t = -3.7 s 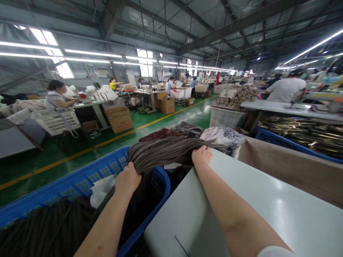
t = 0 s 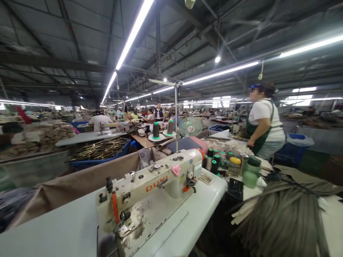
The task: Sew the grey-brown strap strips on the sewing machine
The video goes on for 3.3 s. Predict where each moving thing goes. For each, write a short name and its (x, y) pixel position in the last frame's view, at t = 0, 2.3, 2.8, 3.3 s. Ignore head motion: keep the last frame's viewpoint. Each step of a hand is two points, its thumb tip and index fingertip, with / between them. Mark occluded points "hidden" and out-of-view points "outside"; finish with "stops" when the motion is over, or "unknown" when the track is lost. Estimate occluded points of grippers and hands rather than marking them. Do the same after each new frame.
grey-brown strap strip: hidden (123, 254) outside outside

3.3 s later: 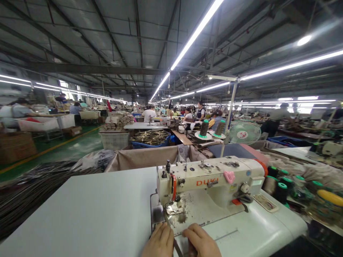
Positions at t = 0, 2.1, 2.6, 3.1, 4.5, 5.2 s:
grey-brown strap strip: (176, 246) hidden hidden hidden hidden (157, 176)
right hand: (194, 247)/(182, 236) (187, 253)/(185, 235) (189, 250)/(186, 237) (191, 250)/(186, 235) (189, 235)/(184, 227) (187, 232)/(185, 226)

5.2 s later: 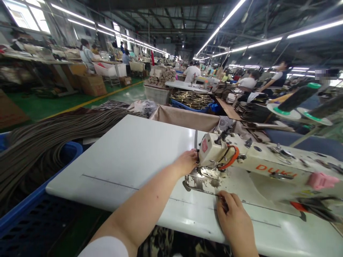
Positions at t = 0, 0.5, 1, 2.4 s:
grey-brown strap strip: (196, 139) (193, 139) (190, 139) (186, 145)
left hand: (198, 163)/(201, 159) (197, 162)/(203, 161) (194, 165)/(196, 165) (200, 185)/(199, 182)

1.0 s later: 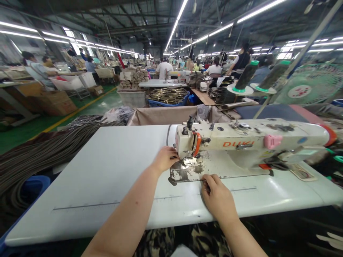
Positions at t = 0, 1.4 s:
grey-brown strap strip: (168, 135) (165, 142)
left hand: (178, 159)/(179, 158) (185, 176)/(185, 173)

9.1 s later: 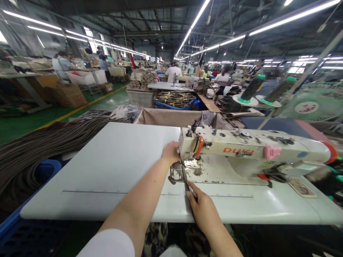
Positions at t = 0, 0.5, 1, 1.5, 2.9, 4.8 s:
grey-brown strap strip: hidden hidden hidden (176, 134) (140, 149) (104, 134)
grey-brown strap strip: (186, 181) (185, 179) (185, 176) (185, 173) (171, 176) (182, 162)
left hand: (182, 152)/(181, 145) (182, 152)/(181, 145) (179, 152)/(182, 149) (177, 144)/(176, 148) (141, 173)/(142, 176) unknown
right hand: (189, 190)/(186, 181) (189, 188)/(186, 180) (189, 188)/(187, 179) (189, 184)/(188, 176) (168, 178)/(173, 184) (188, 188)/(185, 176)

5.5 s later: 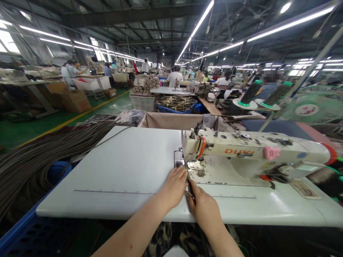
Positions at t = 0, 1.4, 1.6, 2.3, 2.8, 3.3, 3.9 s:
grey-brown strap strip: (189, 181) (190, 183) (189, 178) hidden hidden hidden (170, 141)
small thread snips: (190, 195) (206, 189) stops
left hand: (185, 183)/(188, 173) (187, 183)/(189, 172) (187, 183)/(189, 173) (186, 180)/(188, 170) (185, 177)/(188, 168) (185, 159)/(189, 157) (182, 164)/(183, 163)
right hand: (191, 194)/(190, 180) (209, 190)/(204, 182) (208, 191)/(204, 183) (208, 191)/(204, 183) (208, 191)/(204, 184) stops

